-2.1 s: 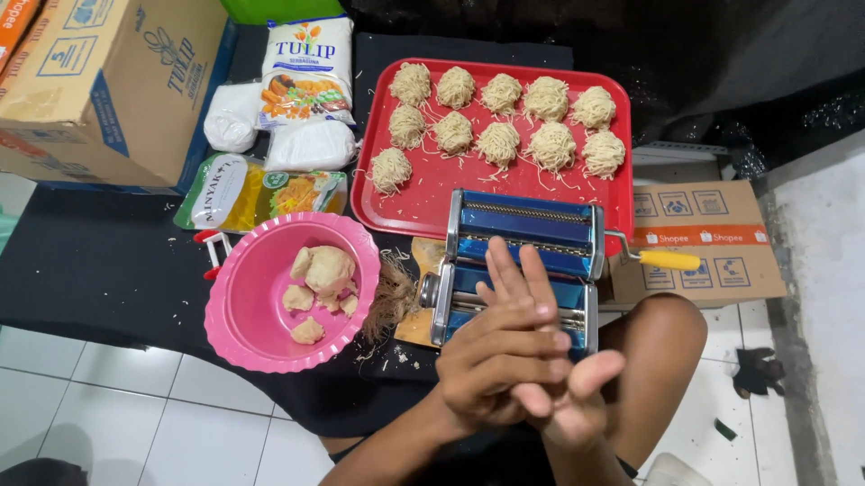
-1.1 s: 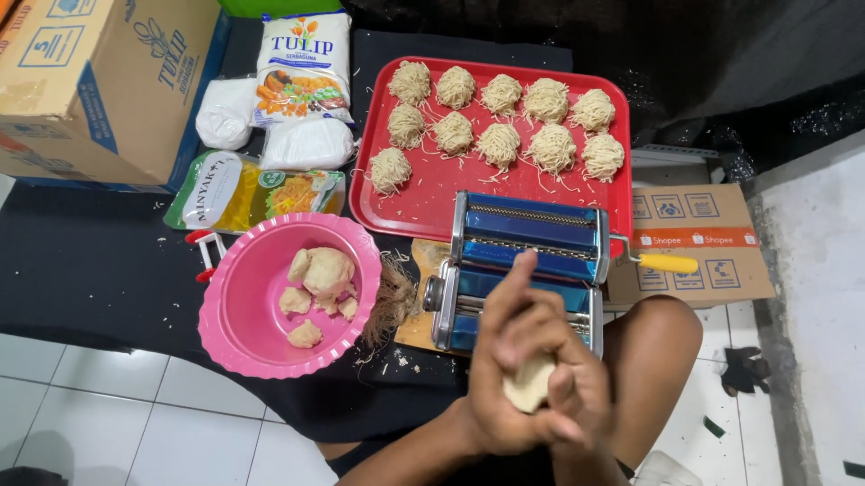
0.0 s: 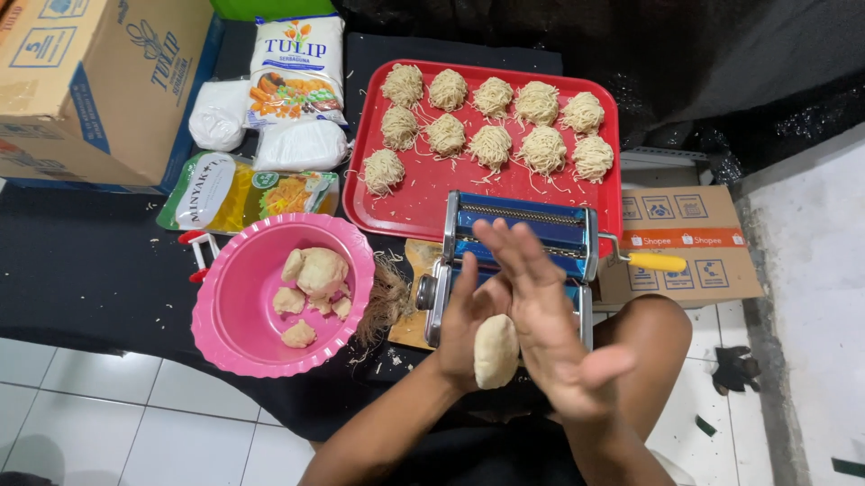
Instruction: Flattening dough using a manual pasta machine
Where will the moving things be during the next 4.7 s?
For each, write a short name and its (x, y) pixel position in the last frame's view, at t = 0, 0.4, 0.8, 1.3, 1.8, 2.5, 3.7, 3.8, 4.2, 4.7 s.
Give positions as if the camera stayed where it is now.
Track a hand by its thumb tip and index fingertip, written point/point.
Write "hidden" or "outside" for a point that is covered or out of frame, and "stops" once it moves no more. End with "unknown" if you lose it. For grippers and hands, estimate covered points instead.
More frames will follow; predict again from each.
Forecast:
piece of pale dough: (495, 351) (478, 383) (494, 385) (527, 316) (520, 293) (517, 296) (506, 292) stops
crank with yellow handle: (655, 261) (655, 261) (655, 261) (655, 261) (635, 258) (674, 346) (653, 369) stops
left hand: (467, 258)/(558, 271) (442, 291)/(538, 344) (510, 304)/(552, 327) (510, 269)/(531, 252) (514, 312)/(524, 264) (509, 309)/(506, 273) (420, 292)/(433, 276) (428, 289)/(434, 280) (411, 306)/(424, 272) (421, 290)/(431, 276)
right hand: (621, 348)/(514, 226) (434, 424)/(460, 276) (485, 410)/(458, 299) (526, 340)/(562, 301) (602, 240)/(601, 237) (598, 347)/(594, 348) (605, 353)/(590, 349) stops

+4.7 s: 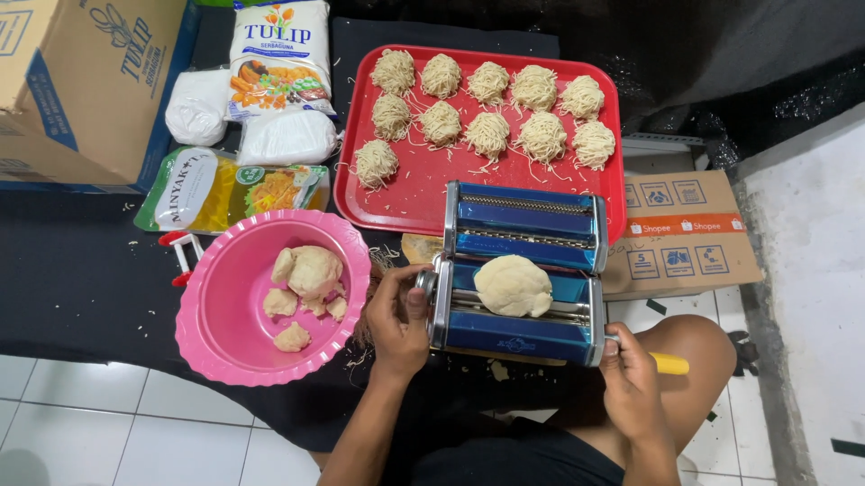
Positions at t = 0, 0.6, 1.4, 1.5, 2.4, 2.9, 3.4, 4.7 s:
crank with yellow handle: (664, 363) (666, 366) (647, 360) (654, 368) (677, 261) (726, 436) (663, 286) (778, 317)
left hand: (421, 287)/(430, 271) (440, 299)/(429, 266) (502, 301)/(487, 250) (525, 302)/(527, 245) (466, 243)/(435, 190) (458, 240)/(447, 203) (462, 245)/(451, 207) (454, 244)/(441, 211)
right hand: (606, 341)/(588, 342) (605, 348)/(595, 339) (609, 368)/(609, 348) (613, 377)/(607, 352) (659, 274)/(652, 267) (708, 443)/(713, 434) (648, 292)/(658, 303) (752, 340)/(750, 310)

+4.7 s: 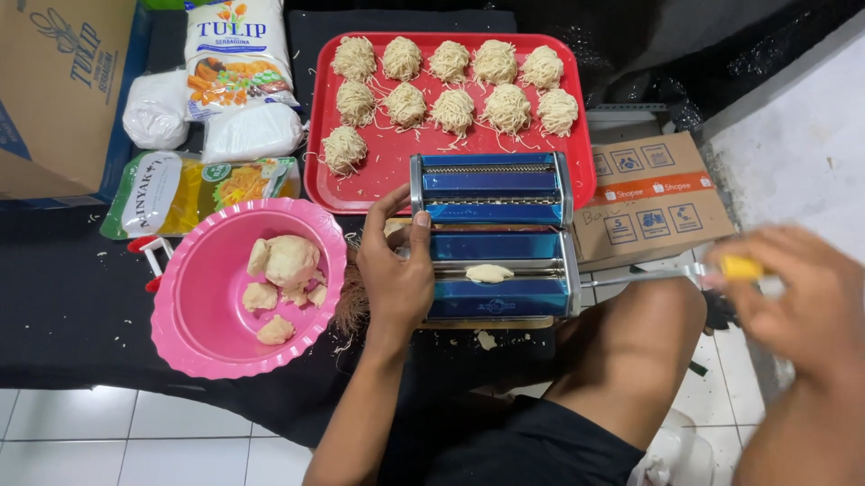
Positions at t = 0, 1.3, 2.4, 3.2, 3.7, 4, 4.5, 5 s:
piece of pale dough: (488, 273) (494, 347) (514, 334) (491, 347) (501, 316) (501, 317) (479, 332) (504, 351)
crank with yellow handle: (742, 267) (631, 273) stops
left hand: (425, 220)/(410, 188) (498, 368)/(495, 339) (494, 404)/(512, 363) (491, 393)/(505, 338) (496, 353)/(508, 340) (497, 353)/(510, 341) (419, 341)/(500, 322) (507, 361)/(502, 339)
right hand: (719, 290)/(715, 261) (625, 288)/(619, 262) (552, 245)/(530, 229) (523, 340)/(528, 267) (520, 286)/(520, 270) (526, 287)/(520, 262) (510, 401)/(493, 367) (532, 359)/(525, 343)

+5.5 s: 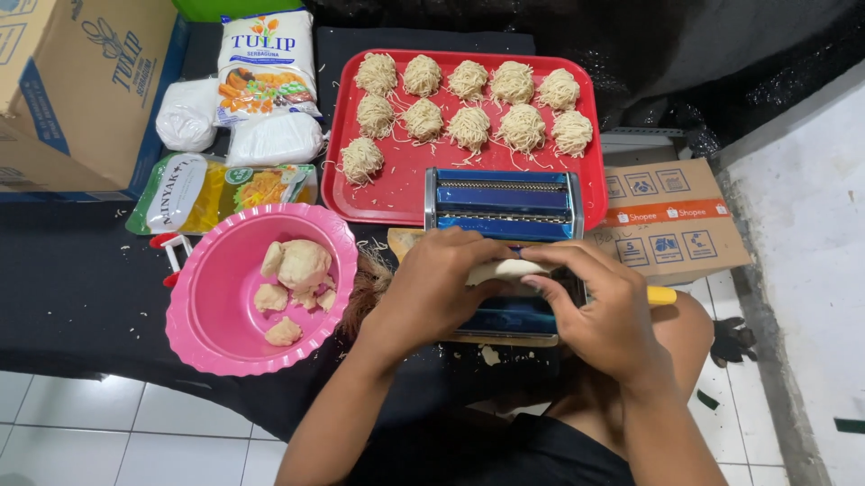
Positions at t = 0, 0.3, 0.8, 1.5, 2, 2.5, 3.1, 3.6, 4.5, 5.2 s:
crank with yellow handle: (658, 294) (634, 293) (728, 408) (650, 253) (686, 412) (709, 237) (656, 379) (722, 249) (735, 265) (663, 272)
left hand: (502, 289)/(514, 258) (504, 294)/(511, 263) (507, 293)/(511, 266) (450, 236)/(446, 225) (444, 237)/(445, 224) (452, 233)/(455, 222) (443, 235)/(444, 221) (448, 239)/(444, 220) (409, 326)/(420, 310) (504, 350)/(490, 328)
right hand: (528, 272)/(518, 257) (626, 277)/(622, 267) (716, 419)/(702, 402) (640, 262)/(632, 280) (666, 411)/(679, 440) (684, 256)/(684, 252) (638, 378)/(660, 409) (699, 269)/(702, 260) (712, 281)/(714, 259) (526, 363)/(543, 328)

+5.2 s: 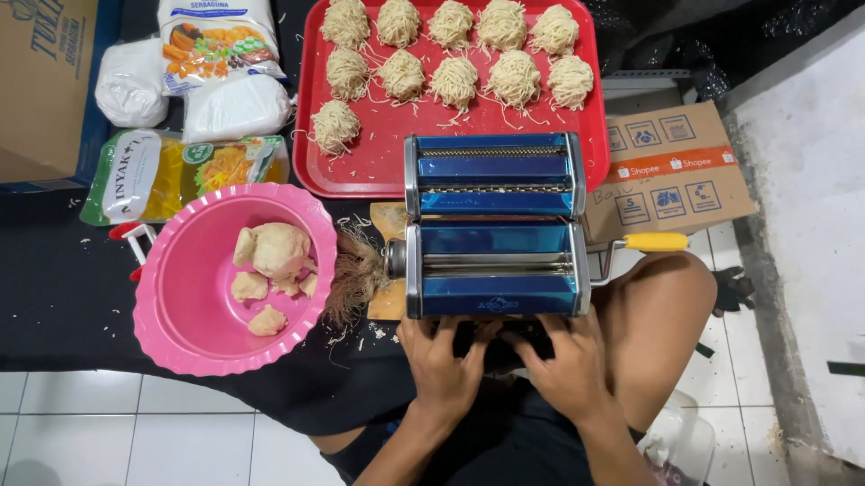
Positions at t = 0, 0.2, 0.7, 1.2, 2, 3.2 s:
piece of pale dough: hidden (486, 328) (524, 410) (524, 283) (514, 291) (529, 284)
left hand: (491, 327)/(476, 307) (525, 385)/(533, 354) (519, 371)/(503, 352) (460, 269)/(458, 239) (455, 259)/(485, 251) (515, 282)/(513, 266)
right hand: (515, 337)/(532, 301) (524, 356)/(523, 343) (533, 371)/(528, 300) (566, 254)/(565, 238) (559, 246)/(533, 240) (538, 276)/(534, 276)

